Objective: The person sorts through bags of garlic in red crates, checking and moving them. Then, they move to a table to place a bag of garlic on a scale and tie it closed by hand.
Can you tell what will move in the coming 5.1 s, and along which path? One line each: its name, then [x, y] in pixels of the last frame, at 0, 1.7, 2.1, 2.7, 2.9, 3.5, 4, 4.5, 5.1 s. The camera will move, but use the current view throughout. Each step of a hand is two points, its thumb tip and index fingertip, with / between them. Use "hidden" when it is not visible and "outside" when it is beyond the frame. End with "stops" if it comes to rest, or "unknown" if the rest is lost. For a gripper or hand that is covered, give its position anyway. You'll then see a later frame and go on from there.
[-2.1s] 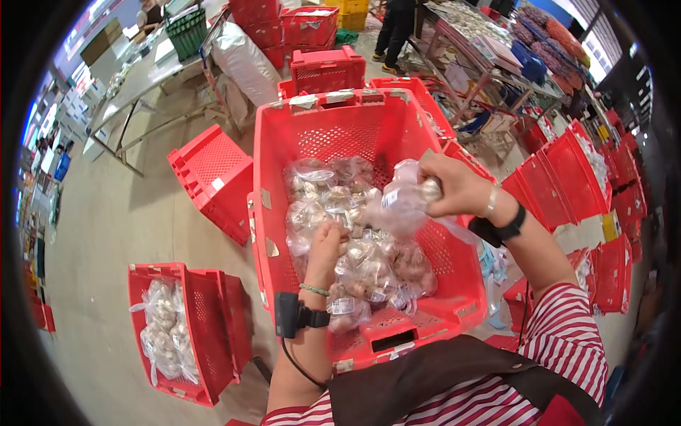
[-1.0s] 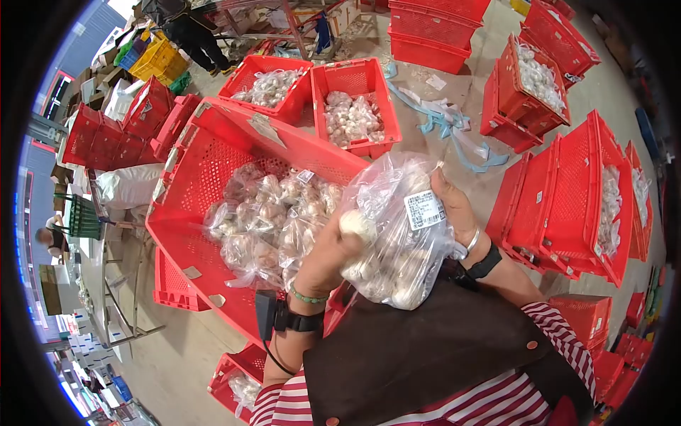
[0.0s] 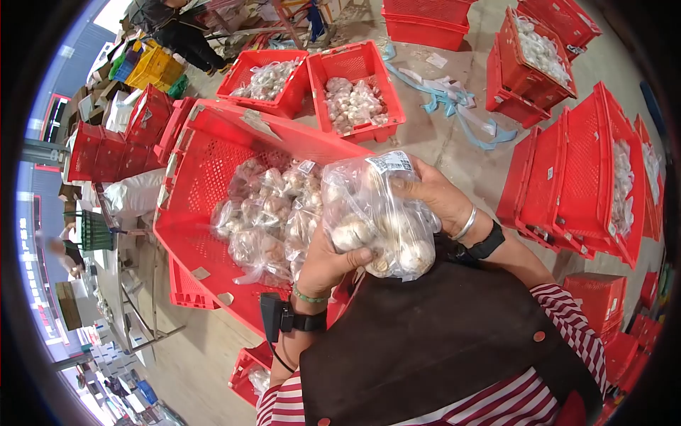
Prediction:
clear plastic bag of garlic: [379, 216] [443, 166] [640, 133] hidden hidden hidden hidden hidden hidden
clear plastic bag of garlic: hidden hidden hidden [314, 224] [314, 224] [316, 221] [310, 213] [367, 173] [382, 212]
left hand: [374, 254]/[357, 196] [347, 219]/[364, 189] [224, 238]/[227, 230] [211, 252]/[213, 252] [212, 253]/[212, 253] [300, 239]/[296, 238] [277, 215]/[276, 215] [346, 260]/[344, 261] [340, 233]/[356, 192]
right hand: [389, 188]/[382, 160] [483, 156]/[470, 125] [641, 120]/[637, 112] [324, 242]/[317, 240] [322, 244]/[318, 242] [269, 220]/[262, 214] [378, 154]/[371, 148] [445, 155]/[368, 145] [432, 209]/[385, 162]

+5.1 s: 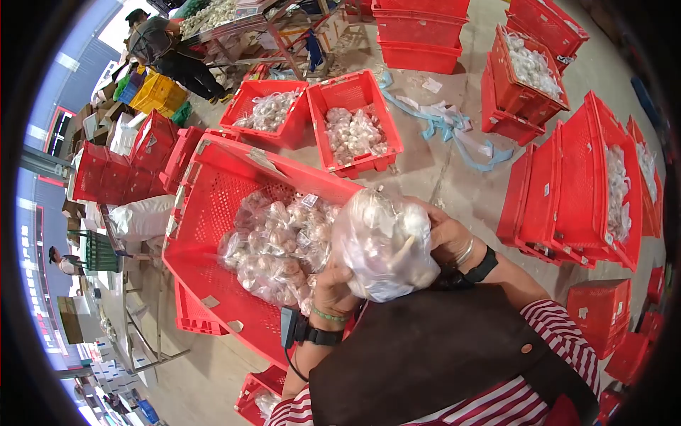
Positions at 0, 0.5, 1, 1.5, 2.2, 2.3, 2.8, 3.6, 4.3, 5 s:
clear plastic bag of garlic: [383, 245] [396, 270] [395, 258] [383, 237] [374, 228] [374, 226] [588, 156] hidden hidden hidden
clear plastic bag of garlic: hidden [281, 285] [281, 285] [281, 285] [281, 285] [281, 285] [273, 281] [310, 248] [381, 271] [369, 259]
left hand: [345, 268]/[358, 229] [376, 285]/[369, 249] [381, 292]/[379, 241] [334, 255]/[350, 221] [380, 264]/[333, 214] [381, 260]/[334, 214] [280, 276]/[266, 267] [251, 265]/[255, 245] [357, 325]/[353, 233] [342, 262]/[350, 229]
right hand: [426, 245]/[384, 203] [445, 245]/[396, 217] [411, 236]/[393, 223] [413, 230]/[403, 189] [424, 210]/[403, 194] [424, 219]/[406, 200] [610, 161]/[608, 149] [400, 230]/[379, 173] [396, 245]/[385, 222] [388, 235]/[375, 213]

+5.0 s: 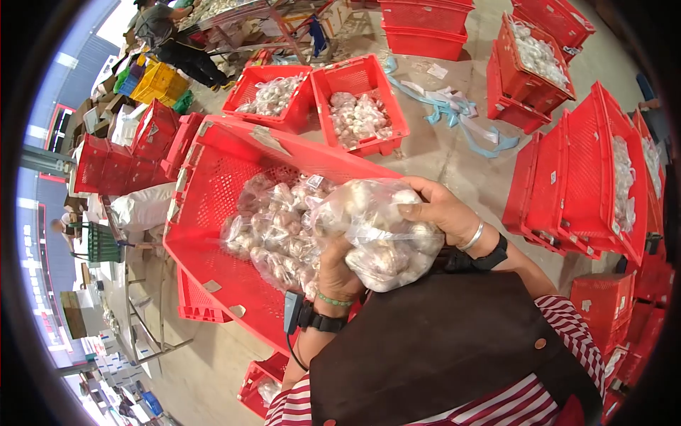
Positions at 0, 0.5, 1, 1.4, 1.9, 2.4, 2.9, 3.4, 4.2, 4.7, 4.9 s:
clear plastic bag of garlic: [381, 232] [381, 223] [385, 216] [390, 212] [511, 168] hidden hidden hidden hidden hidden hidden
clear plastic bag of garlic: [328, 287] [328, 287] [328, 287] [328, 287] [328, 287] [328, 287] [321, 294] [306, 298] [376, 259] [370, 255] [368, 246]
left hand: [352, 237]/[359, 204] [366, 236]/[365, 204] [358, 242]/[364, 201] [368, 226]/[369, 198] [348, 234]/[350, 216] [219, 260]/[219, 256] [216, 262]/[214, 263] [221, 261]/[219, 263] [356, 272]/[368, 221] [332, 247]/[348, 226] [343, 252]/[355, 224]
right hand: [400, 209]/[386, 187] [406, 181]/[389, 179] [404, 192]/[393, 173] [406, 202]/[392, 173] [528, 169]/[517, 134] [625, 83]/[618, 73] [338, 278]/[328, 262] [304, 275]/[308, 279] [436, 236]/[373, 174] [392, 234]/[373, 203] [383, 216]/[367, 192]

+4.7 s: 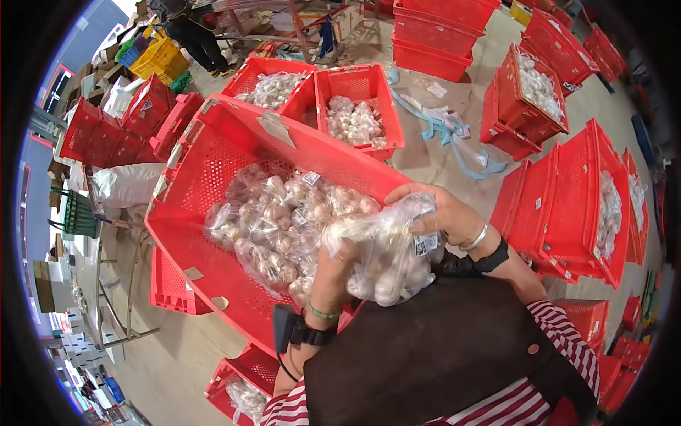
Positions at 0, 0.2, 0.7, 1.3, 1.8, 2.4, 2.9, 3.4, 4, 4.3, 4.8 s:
clear plastic bag of garlic: [385, 251] [382, 243] [384, 230] [408, 251] [516, 238] [615, 206] hidden hidden hidden hidden hidden
clear plastic bag of garlic: hidden hidden hidden hidden hidden hidden [275, 222] [275, 222] [266, 233] [299, 247] [472, 244]
left hand: [350, 240]/[360, 221] [356, 247]/[365, 221] [329, 234]/[352, 215] [363, 237]/[387, 225] [465, 260]/[461, 234] [499, 232]/[494, 229] [309, 341]/[307, 333] [291, 341]/[284, 336] [288, 341]/[284, 336] [289, 337]/[262, 316] [497, 266]/[471, 228]
right hand: [412, 231]/[389, 201] [404, 213]/[383, 190] [405, 212]/[386, 187] [434, 240]/[421, 204] [526, 245]/[514, 199] [612, 200]/[613, 195] [401, 223]/[376, 202] [267, 243]/[249, 235] [250, 227]/[246, 227] [282, 248]/[269, 248] [514, 213]/[497, 211]

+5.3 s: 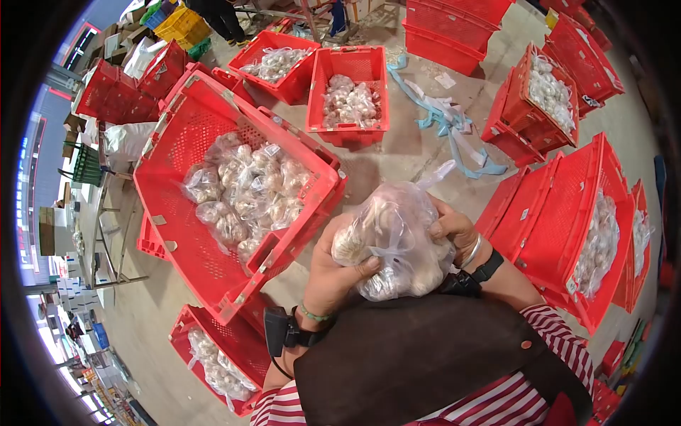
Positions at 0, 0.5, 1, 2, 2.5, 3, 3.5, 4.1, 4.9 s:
clear plastic bag of garlic: [392, 243] [361, 222] [356, 214] [493, 201] [602, 225] hidden hidden hidden hidden
left hand: [379, 261]/[362, 216] [319, 253]/[324, 201] [310, 214]/[313, 178] [416, 257]/[431, 197] unknown
right hand: [435, 223]/[393, 195] [376, 173]/[355, 178] [373, 198]/[370, 162] [544, 214]/[551, 192] [596, 228]/[609, 224] [492, 117]/[499, 98] [325, 85]/[329, 57] [184, 184]/[181, 173] [189, 189]/[190, 184]

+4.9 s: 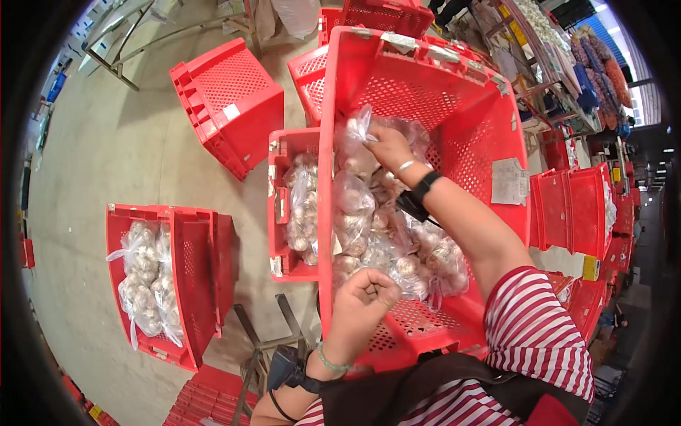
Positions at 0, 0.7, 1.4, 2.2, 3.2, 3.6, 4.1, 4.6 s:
clear plastic bag of garlic: [356, 149] [506, 364] [494, 392] [486, 383] [501, 372] [505, 370] [506, 390] outside
left hand: [392, 284]/[395, 279] [501, 374]/[513, 341] [516, 388]/[516, 372] [499, 367]/[494, 365] [514, 378]/[503, 368] [508, 369]/[502, 368] [509, 390]/[498, 393] [515, 378]/[514, 375]
right hand: [366, 144]/[367, 137] [557, 355]/[547, 359] [519, 392]/[513, 368] [510, 405]/[516, 378] [523, 383]/[523, 362] [524, 389]/[528, 370] [522, 400]/[525, 388] outside

